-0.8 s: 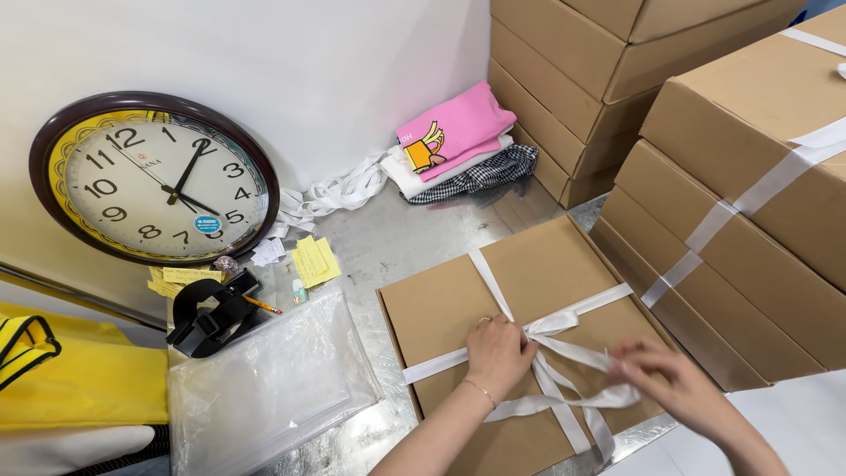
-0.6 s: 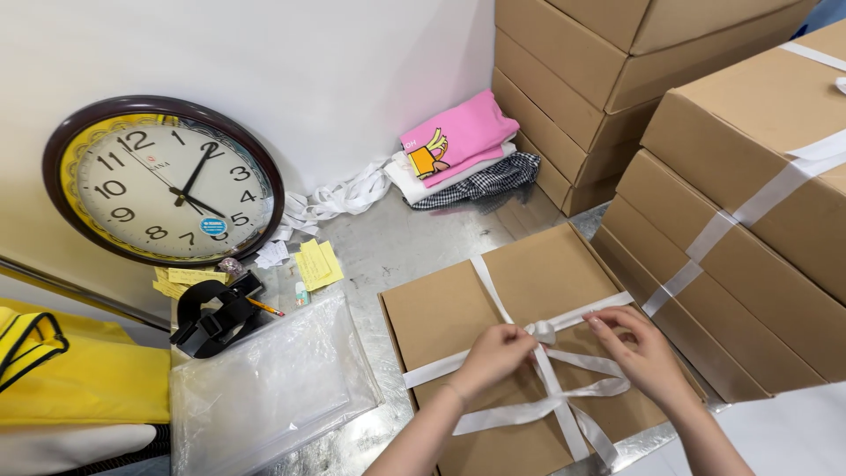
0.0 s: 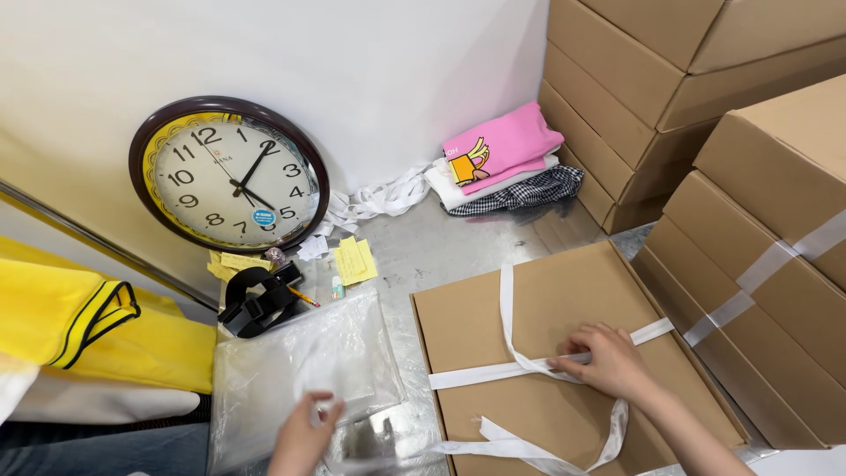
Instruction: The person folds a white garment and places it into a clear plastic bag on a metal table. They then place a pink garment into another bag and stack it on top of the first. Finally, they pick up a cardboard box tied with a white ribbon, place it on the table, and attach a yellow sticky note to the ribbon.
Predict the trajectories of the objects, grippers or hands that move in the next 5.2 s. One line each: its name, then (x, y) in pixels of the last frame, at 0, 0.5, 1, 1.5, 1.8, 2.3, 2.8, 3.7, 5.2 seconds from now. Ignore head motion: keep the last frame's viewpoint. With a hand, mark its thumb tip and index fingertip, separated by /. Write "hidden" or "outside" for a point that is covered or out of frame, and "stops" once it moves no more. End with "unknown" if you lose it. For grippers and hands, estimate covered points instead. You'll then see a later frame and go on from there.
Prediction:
white ribbon: (542, 369) (558, 314) (662, 81) outside outside (412, 108) (506, 99) (476, 134) (427, 314)
left hand: (343, 401)/(334, 398) (564, 340)/(561, 298) (589, 221)/(668, 223) outside outside outside (311, 67)/outside (324, 157)/(323, 218) (384, 351)/(381, 305)
right hand: (549, 363)/(570, 362) (570, 281)/(573, 313) outside/(723, 36) outside/(581, 67) (656, 182)/(579, 302) (694, 191)/(680, 229) outside outside (399, 231)/(391, 243)

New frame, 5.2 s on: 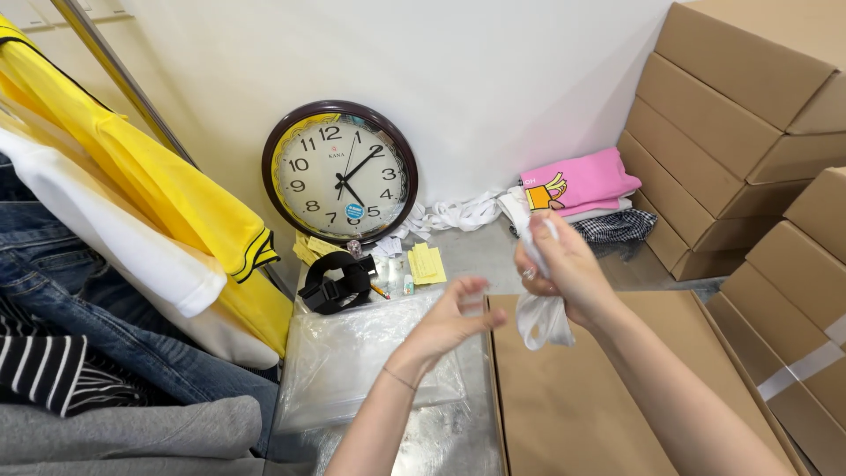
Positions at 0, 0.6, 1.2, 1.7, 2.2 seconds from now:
white ribbon: (542, 288) (527, 221) (457, 207) (462, 211) (463, 216)
left hand: (511, 307)/(486, 285) (506, 205)/(522, 219) (457, 201)/(456, 199) (463, 222)/(452, 200) (511, 400)/(499, 394)
right hand: (536, 214)/(523, 225) (554, 200)/(541, 219) (546, 230)/(539, 232) (567, 231)/(562, 235) (728, 388)/(757, 370)

